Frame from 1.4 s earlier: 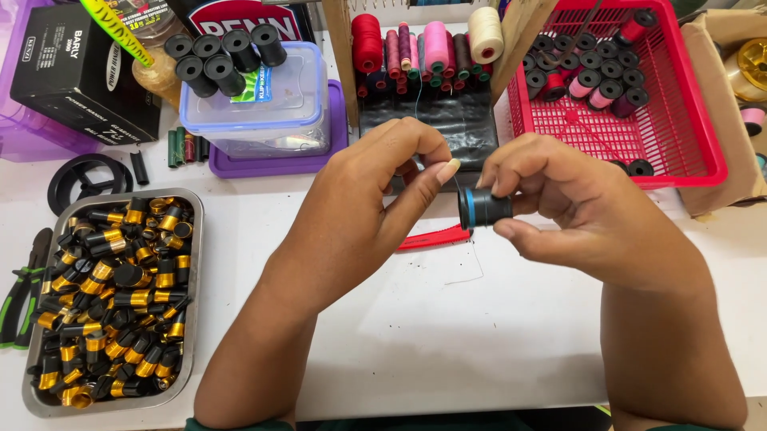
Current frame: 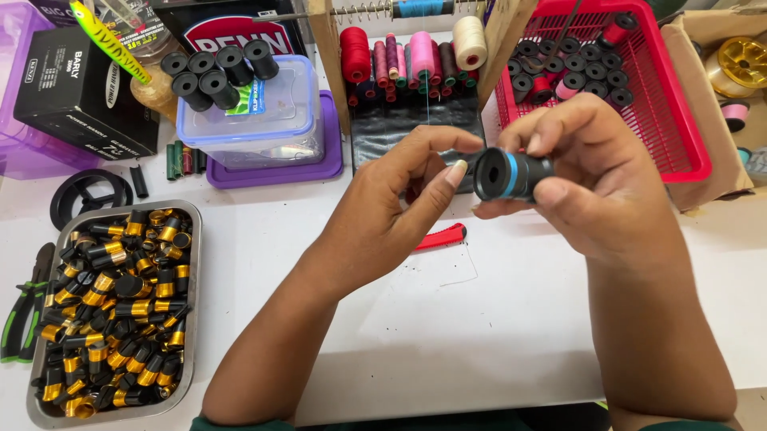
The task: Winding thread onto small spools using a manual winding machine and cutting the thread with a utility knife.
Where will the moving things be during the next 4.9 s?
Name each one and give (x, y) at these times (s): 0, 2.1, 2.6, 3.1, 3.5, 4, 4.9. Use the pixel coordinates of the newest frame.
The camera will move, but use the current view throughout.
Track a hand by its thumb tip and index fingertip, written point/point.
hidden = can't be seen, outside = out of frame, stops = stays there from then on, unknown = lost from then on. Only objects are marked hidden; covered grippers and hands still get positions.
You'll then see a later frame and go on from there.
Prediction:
small black spool with blue thread band: (511, 175) (404, 107) (450, 127) (460, 133) (518, 77) (452, 140) (630, 110)
left hand: (459, 173)/(478, 153) (379, 119)/(389, 94) (431, 150)/(433, 99) (432, 161)/(438, 106) (432, 164)/(429, 165) (418, 165)/(407, 172) (442, 192)/(439, 130)

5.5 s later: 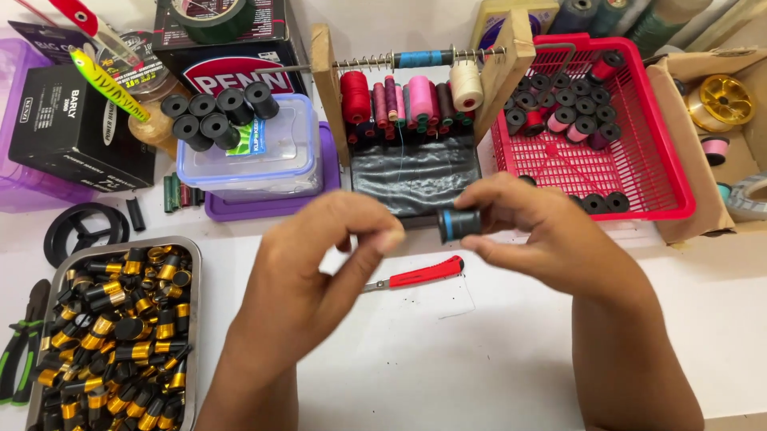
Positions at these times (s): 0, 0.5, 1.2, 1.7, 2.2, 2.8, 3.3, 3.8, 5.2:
small black spool with blue thread band: (459, 224) (450, 266) (585, 154) (450, 261) (585, 222) (446, 253) (582, 255) (459, 237) (458, 283)
left hand: (391, 238)/(392, 235) (382, 204)/(386, 208) (449, 280)/(460, 255) (402, 240)/(399, 239) (424, 259)/(441, 225) (394, 251)/(393, 254) (430, 247)/(426, 250) (419, 271)/(413, 266) (389, 219)/(385, 228)
right hand: (468, 250)/(459, 208) (458, 284)/(456, 259) (609, 167)/(614, 139) (460, 283)/(456, 252) (611, 239)/(602, 190) (453, 274)/(452, 245) (617, 282)/(598, 225) (467, 258)/(462, 229) (477, 300)/(462, 275)

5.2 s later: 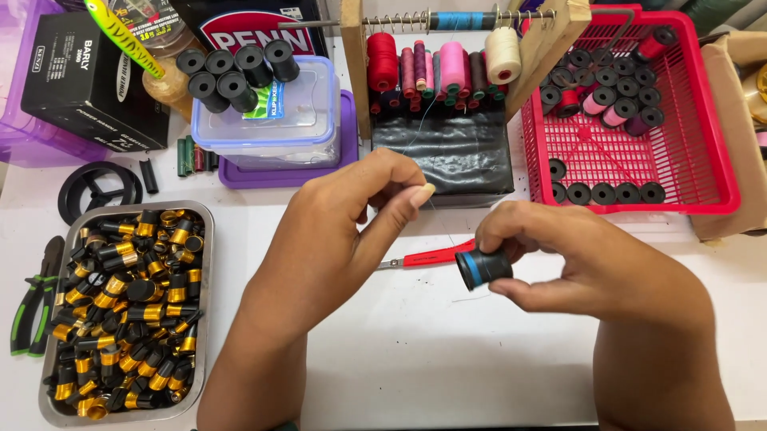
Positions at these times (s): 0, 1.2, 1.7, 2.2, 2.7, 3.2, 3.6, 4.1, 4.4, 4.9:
small black spool with blue thread band: (483, 267) (470, 197) (533, 306) (571, 130) (472, 237) (608, 183) (510, 164) (504, 283) (624, 164) (489, 195)
left hand: (421, 192)/(414, 203) (426, 209)/(424, 213) (421, 161)/(420, 168) (467, 265)/(463, 257) (425, 191)/(416, 197) (469, 228)/(467, 204) (456, 256)/(447, 253) (428, 181)/(418, 193) (462, 229)/(457, 210) (441, 223)/(432, 227)
right hand: (502, 285)/(488, 259) (477, 224)/(483, 193) (563, 327)/(545, 287) (585, 141)/(600, 114) (485, 260)/(480, 229) (645, 205)/(640, 160) (518, 181)/(526, 149) (528, 304)/(520, 269) (658, 188)/(656, 140) (498, 222)/(498, 183)

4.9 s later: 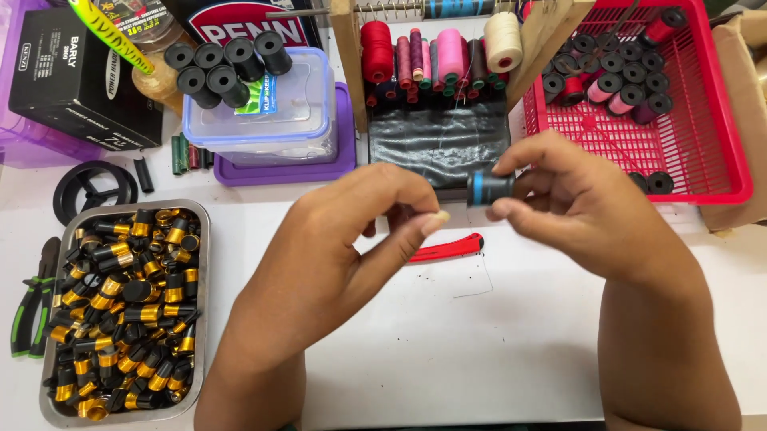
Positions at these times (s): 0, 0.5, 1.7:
small black spool with blue thread band: (490, 189) (531, 289) (623, 239)
left hand: (439, 221)/(430, 225) (450, 194)/(439, 193) (453, 197)/(451, 218)
right hand: (501, 216)/(500, 176) (560, 309)/(549, 274) (675, 263)/(661, 198)

